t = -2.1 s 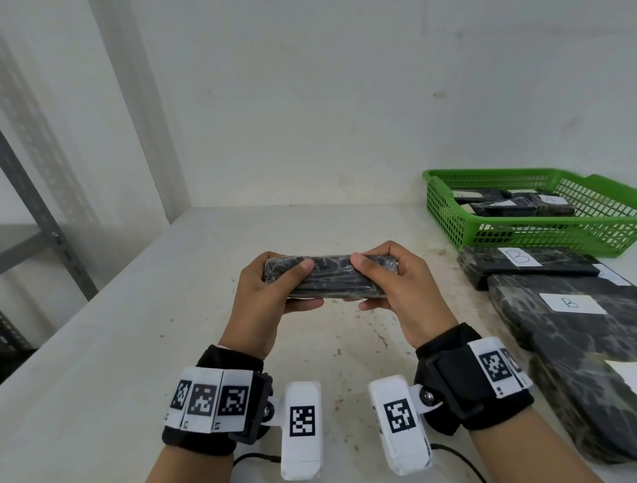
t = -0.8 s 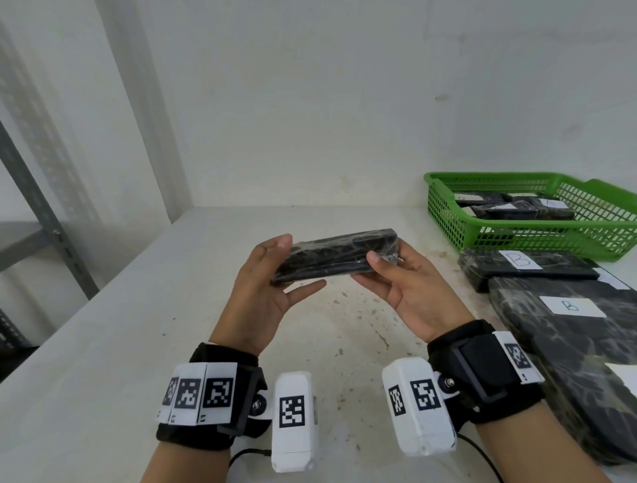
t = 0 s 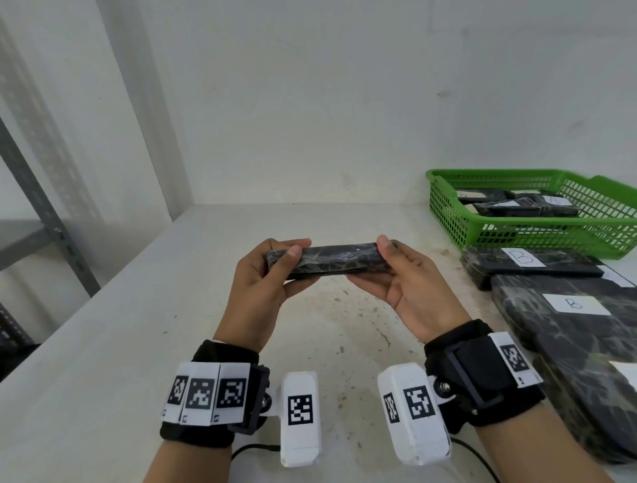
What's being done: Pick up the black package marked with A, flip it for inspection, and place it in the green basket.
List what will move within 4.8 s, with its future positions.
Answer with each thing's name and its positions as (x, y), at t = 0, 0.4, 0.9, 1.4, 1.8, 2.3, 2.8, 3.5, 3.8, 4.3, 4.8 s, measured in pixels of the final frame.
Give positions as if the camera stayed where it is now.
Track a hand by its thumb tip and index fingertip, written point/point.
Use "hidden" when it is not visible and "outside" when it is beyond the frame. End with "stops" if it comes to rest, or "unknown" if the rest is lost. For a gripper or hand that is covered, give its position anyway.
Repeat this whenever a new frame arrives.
black wrapped package with yellow A label: (330, 260) (334, 261) (335, 267) (342, 267) (341, 263) (328, 250) (331, 244) (328, 248) (329, 260) (340, 263) (334, 266)
left hand: (296, 250)/(308, 260) (315, 252)/(304, 266) (314, 256)/(299, 270) (312, 254)/(305, 271) (306, 244)/(302, 269) (283, 244)/(282, 237) (286, 255)/(275, 231) (292, 249)/(275, 227) (333, 264)/(336, 239) (320, 259)/(337, 250) (326, 268)/(334, 252)
right hand: (380, 237)/(362, 248) (372, 242)/(376, 262) (354, 253)/(366, 260) (356, 251)/(364, 256) (370, 241)/(368, 253) (378, 241)/(376, 253) (375, 259)/(389, 232) (369, 239)/(342, 232) (349, 256)/(337, 245) (353, 247)/(343, 251) (348, 257)/(342, 262)

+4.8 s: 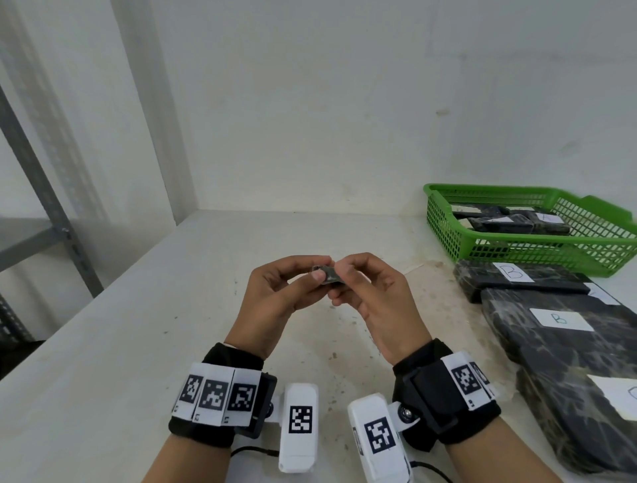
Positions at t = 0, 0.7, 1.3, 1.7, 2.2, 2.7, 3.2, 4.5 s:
black wrapped package with yellow A label: (328, 275) (321, 263) (330, 262) (331, 264) (339, 270) (330, 274) (333, 272) (515, 200)
left hand: (321, 277)/(329, 262) (316, 294)/(304, 248) (305, 253)/(328, 241) (314, 267)/(321, 265) (321, 273)/(327, 272) (318, 272)/(325, 276) (326, 279)/(333, 276) (447, 197)/(445, 190)
right hand: (341, 267)/(336, 271) (342, 265)/(351, 239) (337, 279)/(338, 256) (348, 266)/(329, 248) (358, 256)/(334, 264) (342, 264)/(333, 266) (339, 268)/(335, 265) (578, 202)/(582, 194)

